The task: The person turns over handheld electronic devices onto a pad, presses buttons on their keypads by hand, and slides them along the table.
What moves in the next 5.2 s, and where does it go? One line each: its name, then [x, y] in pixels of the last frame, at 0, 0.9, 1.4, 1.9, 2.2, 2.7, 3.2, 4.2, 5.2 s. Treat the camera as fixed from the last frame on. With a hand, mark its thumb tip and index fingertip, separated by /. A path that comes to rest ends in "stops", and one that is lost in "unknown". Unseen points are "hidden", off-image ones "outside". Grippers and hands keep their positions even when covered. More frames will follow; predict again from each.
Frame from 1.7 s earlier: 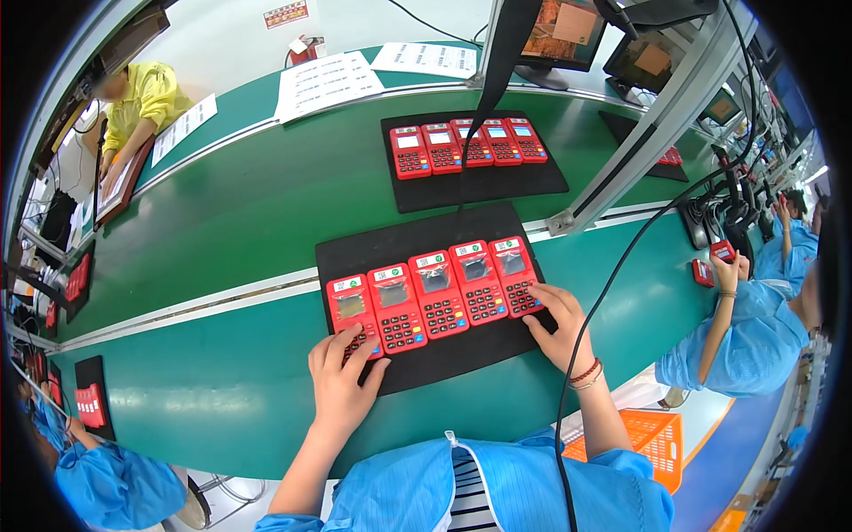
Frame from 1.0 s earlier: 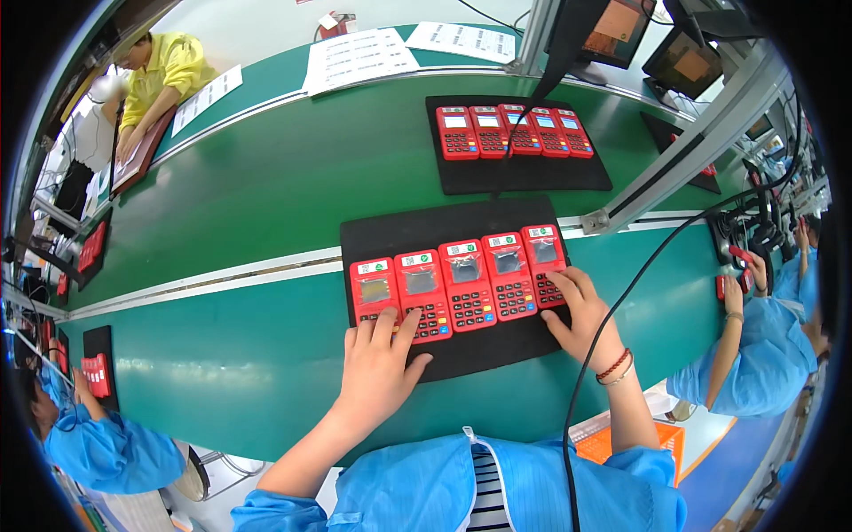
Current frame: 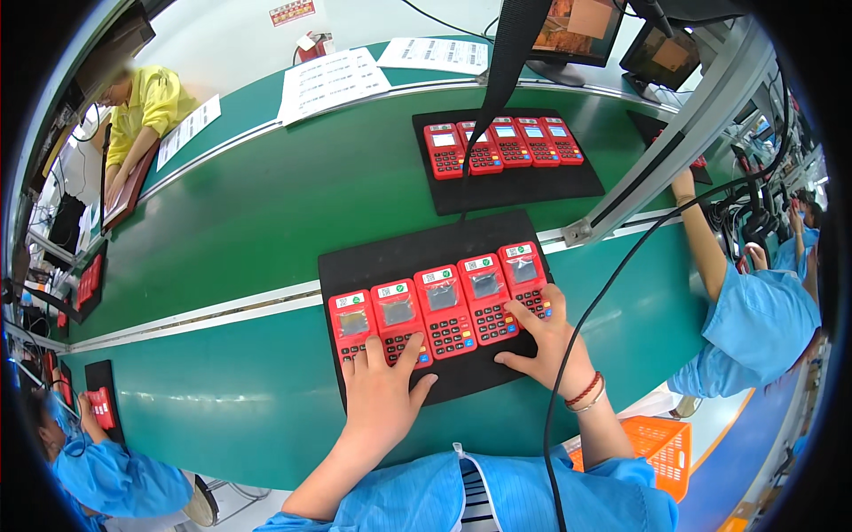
right hand: [502, 360]/[509, 303] [499, 358]/[509, 302] [498, 356]/[509, 302] [498, 357]/[509, 302] [497, 358]/[507, 302] [497, 359]/[508, 302] [499, 357]/[509, 302] [466, 357]/[467, 317] unknown

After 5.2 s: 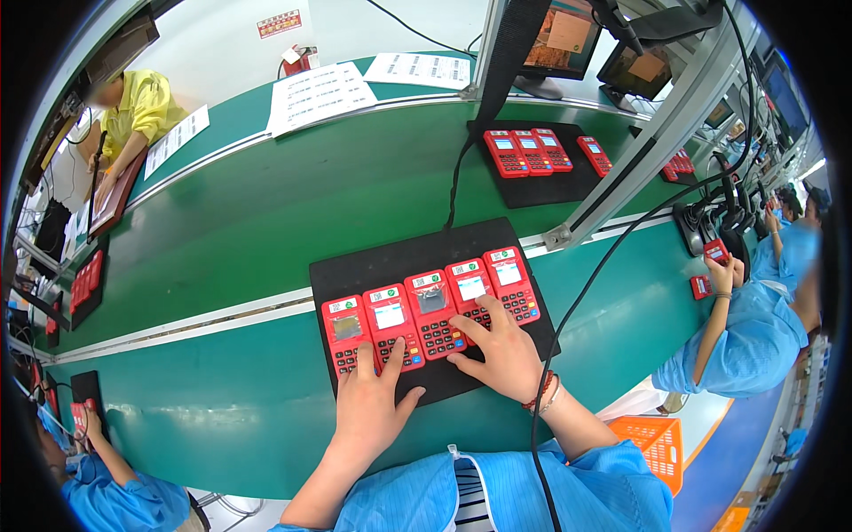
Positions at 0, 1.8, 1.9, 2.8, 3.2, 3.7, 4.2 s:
left hand: [416, 392]/[397, 343] [418, 394]/[398, 341] [418, 394]/[398, 341] [417, 419]/[395, 365] [431, 387]/[400, 346] stops

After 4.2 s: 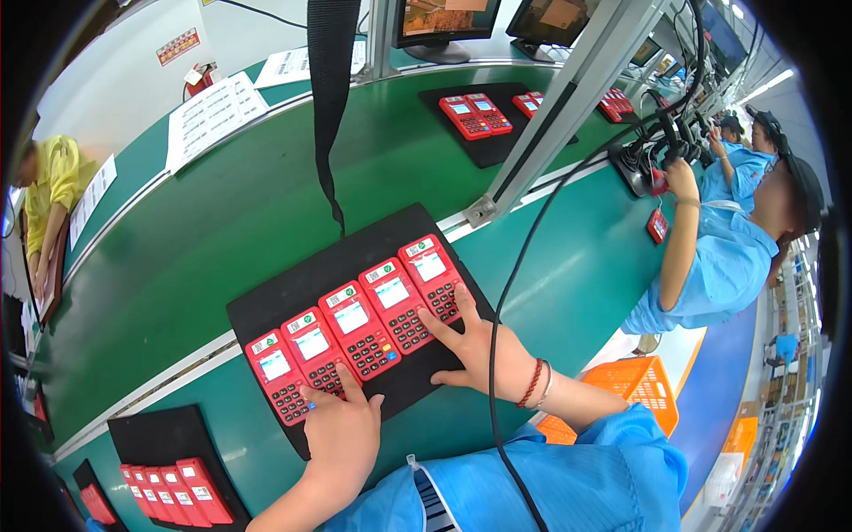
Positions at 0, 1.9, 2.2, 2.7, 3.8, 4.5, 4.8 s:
left hand: [378, 400]/[335, 363] [308, 383]/[259, 343] [307, 381]/[260, 348] [308, 384]/[261, 348] [306, 392]/[268, 357] [314, 388]/[272, 352] [385, 356]/[359, 307]
right hand: [441, 378]/[420, 310] [407, 375]/[390, 352] [408, 363]/[396, 339] [407, 363]/[393, 339] [372, 400]/[345, 378] [439, 348]/[427, 330] [444, 350]/[435, 334]

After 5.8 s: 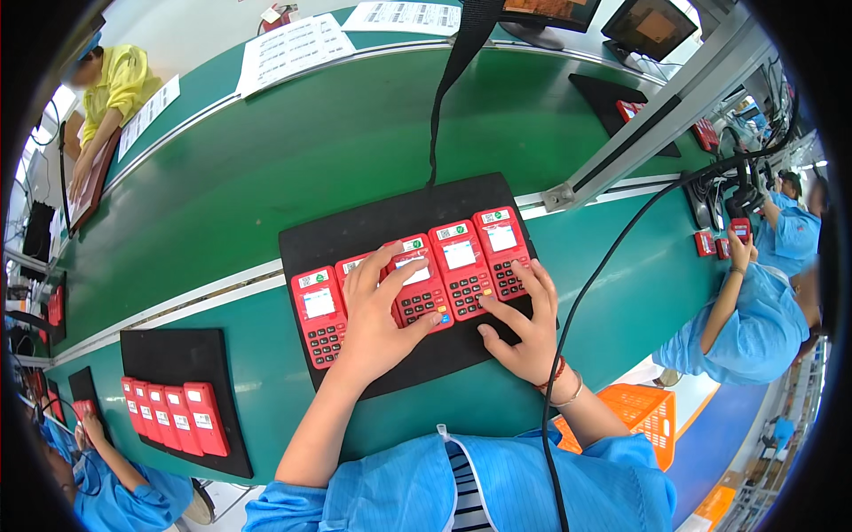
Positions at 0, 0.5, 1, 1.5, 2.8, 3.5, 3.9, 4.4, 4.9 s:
black foam pad: [410, 279] [410, 279] [410, 279] [410, 279] [398, 146] [446, 128] stops
red payment terminal: [321, 317] [321, 317] [321, 317] [321, 317] [311, 153] [364, 127] stops
red payment terminal: [361, 295] [361, 295] [361, 295] [361, 295] [353, 144] [408, 120] stops
red payment terminal: [418, 282] [418, 282] [418, 282] [418, 282] [395, 135] [448, 112] stops
red payment terminal: [462, 270] [462, 270] [462, 270] [462, 270] [436, 130] [485, 109] stops
red payment terminal: [505, 253] [505, 253] [505, 253] [505, 253] [474, 126] [518, 107] stops
black foam pad: [180, 398] [180, 398] [180, 398] [180, 398] [180, 398] [188, 342] [262, 338] [433, 297] [429, 292]
red payment terminal: [133, 406] [133, 406] [133, 406] [133, 406] [133, 406] hidden hidden [363, 361] [310, 334]
red payment terminal: [146, 411] [146, 411] [146, 411] [146, 411] [146, 411] hidden hidden [418, 347] [404, 336]
red payment terminal: [162, 416] [162, 416] [162, 416] [162, 416] [162, 416] [204, 389] [226, 374] [462, 326] [452, 314]
red payment terminal: [182, 420] [182, 420] [182, 420] [182, 420] [182, 420] [229, 380] [256, 358] [509, 311] [501, 309]
red payment terminal: [205, 419] [205, 419] [205, 419] [205, 419] [205, 419] [257, 361] [287, 330] [543, 284] [537, 287]
left hand: [430, 316]/[423, 266] [427, 325]/[423, 286] [448, 390]/[459, 381] [446, 388]/[458, 380] [339, 229]/[335, 216] [126, 384]/[124, 382] [179, 384]/[174, 382] [347, 359]/[318, 328] [312, 370]/[292, 323]
right hand: [484, 331]/[482, 303] [531, 292]/[537, 269] [525, 291]/[526, 271] [521, 301]/[523, 288] [482, 206]/[481, 192] [455, 234]/[455, 225] [408, 316]/[407, 292] [533, 336]/[562, 306] [378, 374]/[379, 327]

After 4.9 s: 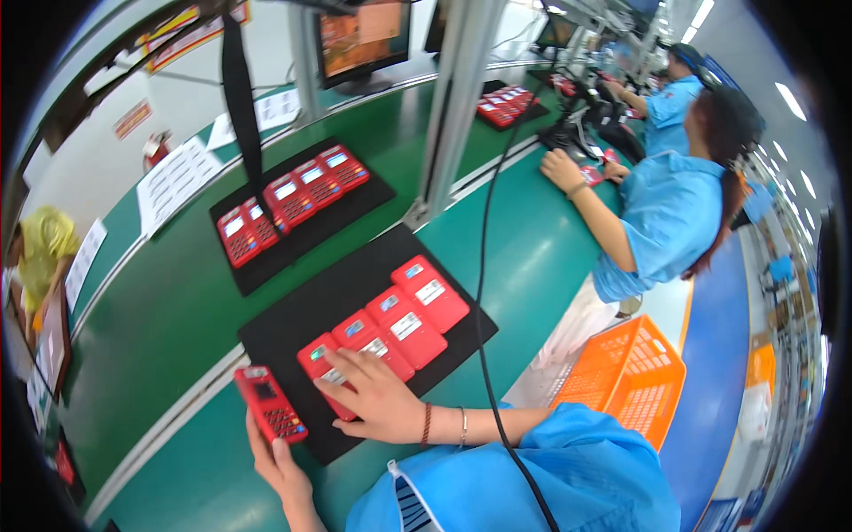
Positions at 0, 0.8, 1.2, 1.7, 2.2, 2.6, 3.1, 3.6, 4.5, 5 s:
red payment terminal: [270, 406] [286, 395] [286, 394] [287, 393] [279, 385] stops
red payment terminal: [333, 375] [314, 366] stops
red payment terminal: [371, 347] [364, 345] [351, 348] stops
red payment terminal: [406, 327] [406, 327] [400, 325] [383, 322] stops
red payment terminal: [430, 294] [430, 294] [430, 294] [424, 296] [421, 296] [409, 292] stops
left hand: [284, 434]/[257, 405] [298, 427]/[273, 401] [301, 429]/[276, 402] [300, 427]/[275, 400] [335, 422]/[272, 389] [346, 401]/[275, 370] [321, 424]/[307, 404] [339, 418]/[321, 386] [365, 416]/[334, 382] [365, 415]/[333, 383]
right hand: [339, 420]/[318, 379] [390, 356]/[380, 324] [417, 356]/[402, 326] [441, 321]/[431, 291] [435, 321]/[435, 284] [400, 374]/[402, 301] [443, 335]/[432, 303] [439, 333]/[419, 297] [431, 374]/[410, 327] [429, 373]/[408, 328]

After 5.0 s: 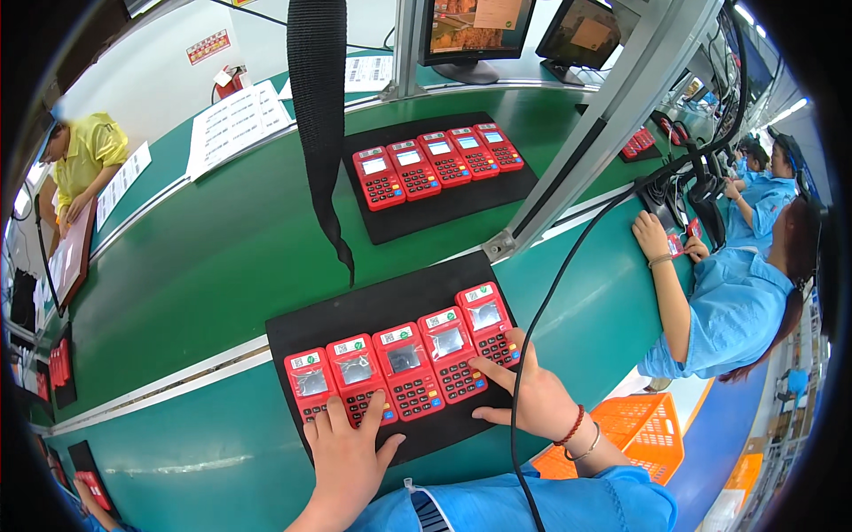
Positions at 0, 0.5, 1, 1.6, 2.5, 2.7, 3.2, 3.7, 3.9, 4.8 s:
left hand: [396, 439]/[372, 398] [395, 439]/[373, 398] [388, 437]/[368, 390] [387, 434]/[366, 387] [387, 435]/[367, 386] [388, 435]/[367, 386] [389, 435]/[368, 386] [392, 436]/[374, 391] [393, 435]/[374, 392] [378, 436]/[354, 389]
right hand: [478, 414]/[474, 363] [478, 412]/[474, 361] [471, 411]/[465, 360] [470, 409]/[463, 361] [472, 410]/[465, 359] [472, 411]/[465, 359] [473, 410]/[466, 359] [480, 408]/[475, 360] [479, 405]/[476, 359] [431, 409]/[428, 373]

